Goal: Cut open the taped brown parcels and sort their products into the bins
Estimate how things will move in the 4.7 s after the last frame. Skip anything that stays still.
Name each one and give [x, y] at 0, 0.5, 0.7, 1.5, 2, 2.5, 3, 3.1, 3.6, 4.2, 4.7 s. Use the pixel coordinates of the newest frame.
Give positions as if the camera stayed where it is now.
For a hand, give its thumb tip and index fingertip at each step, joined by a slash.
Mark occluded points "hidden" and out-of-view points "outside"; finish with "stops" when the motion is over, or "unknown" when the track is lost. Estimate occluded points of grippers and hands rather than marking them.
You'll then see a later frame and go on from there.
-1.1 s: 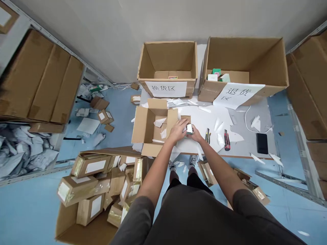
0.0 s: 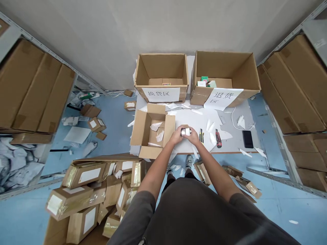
small cardboard product box: [186, 132] [185, 133] [186, 132] [184, 133] [186, 133] [186, 153] [186, 153] [186, 153] hidden hidden hidden
cream tumbler with shiny lid: [185, 131] [184, 132] [185, 132] [186, 129] [196, 120] [183, 122] [187, 121] [188, 122] [193, 125] stops
left hand: [184, 137]/[185, 127] [185, 137]/[185, 128] [185, 137]/[185, 128] [185, 137]/[185, 128] [191, 137]/[182, 118] [189, 138]/[179, 125] [192, 142]/[178, 124] [193, 141]/[177, 124] [194, 144]/[181, 126] stops
right hand: [184, 135]/[186, 126] [190, 135]/[187, 127] [190, 133]/[190, 126] [185, 132]/[189, 125] [199, 111]/[208, 107] [187, 135]/[189, 109] [187, 136]/[192, 112] [187, 136]/[193, 111] [191, 137]/[193, 117] [188, 137]/[194, 118] [189, 142]/[198, 115]

